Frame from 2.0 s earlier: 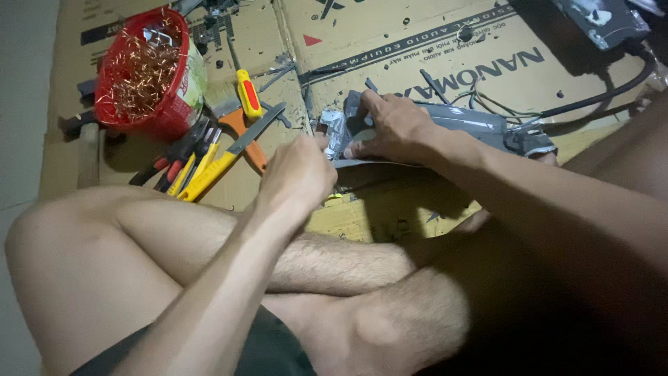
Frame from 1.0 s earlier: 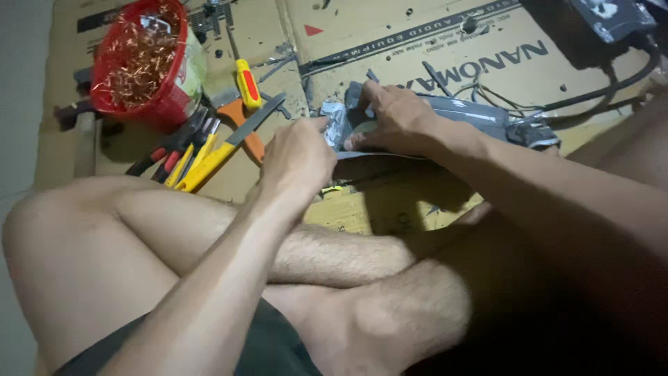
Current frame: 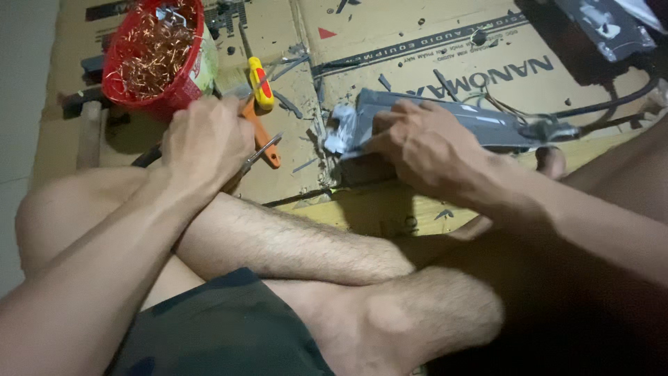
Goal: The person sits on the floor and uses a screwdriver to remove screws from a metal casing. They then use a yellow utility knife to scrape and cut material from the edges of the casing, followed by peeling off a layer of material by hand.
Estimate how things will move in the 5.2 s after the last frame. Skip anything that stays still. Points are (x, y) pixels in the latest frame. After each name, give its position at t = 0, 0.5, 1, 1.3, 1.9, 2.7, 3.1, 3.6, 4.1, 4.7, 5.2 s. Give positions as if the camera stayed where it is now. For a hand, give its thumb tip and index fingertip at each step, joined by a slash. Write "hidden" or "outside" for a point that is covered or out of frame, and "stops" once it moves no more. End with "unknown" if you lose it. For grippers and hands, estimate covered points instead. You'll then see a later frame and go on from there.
gray metal casing: (438, 121) (414, 114) (416, 109) (410, 104) stops
yellow-handled knife: (242, 169) (258, 133) (251, 154) (239, 138) (241, 137) (240, 142) (244, 136) (240, 122) (242, 124) (248, 102) (248, 111)
left hand: (232, 124)/(235, 125) (289, 133)/(280, 140) (306, 145)/(299, 155) (307, 139)/(288, 151) (316, 147)/(293, 157) (312, 143)/(295, 157) (314, 144)/(292, 156) (313, 133)/(295, 148) (313, 132)/(295, 145) (313, 133)/(288, 143) (317, 136)/(290, 148)
right hand: (383, 156)/(386, 148) (388, 158)/(404, 197) (372, 159)/(374, 172) (371, 154)/(378, 164) stops

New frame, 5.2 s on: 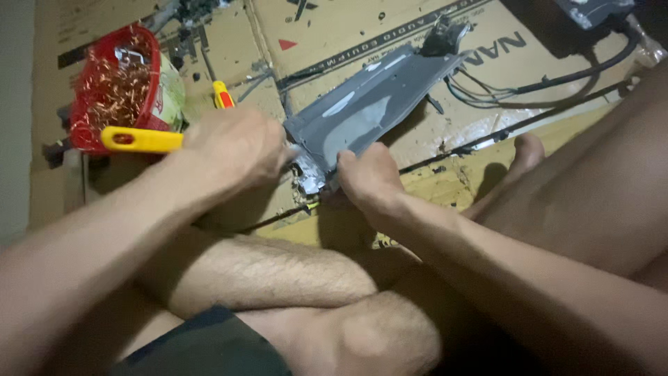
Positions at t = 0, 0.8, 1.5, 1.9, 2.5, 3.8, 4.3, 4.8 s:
yellow-handled knife: (200, 144) (203, 117) (218, 111) (217, 132) (213, 157) (216, 136) (214, 167) (210, 158)
left hand: (280, 155)/(257, 170) (273, 154)/(255, 156) (272, 156)/(263, 162) (296, 157)/(288, 168) (280, 179)/(265, 186) (283, 165)/(267, 167) (291, 172)/(272, 178) (291, 150)/(270, 166)
right hand: (342, 161)/(354, 166) (347, 159)/(352, 164) (345, 164)/(352, 167) (350, 157)/(348, 171) (353, 154)/(352, 172) (355, 155)/(353, 169) (353, 155)/(355, 167) (349, 148)/(345, 164)

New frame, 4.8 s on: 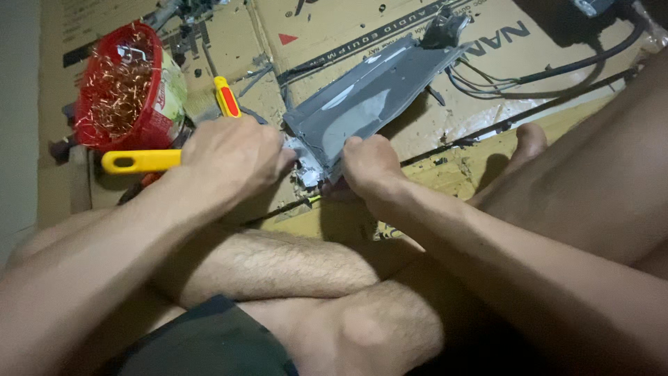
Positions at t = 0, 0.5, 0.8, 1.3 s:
yellow-handled knife: (201, 159) (192, 159) (187, 160) (186, 147)
left hand: (281, 148)/(262, 165) (278, 162)/(256, 168) (260, 151)/(249, 167) (282, 153)/(263, 165)
right hand: (340, 145)/(338, 161) (346, 148)/(349, 165) stops

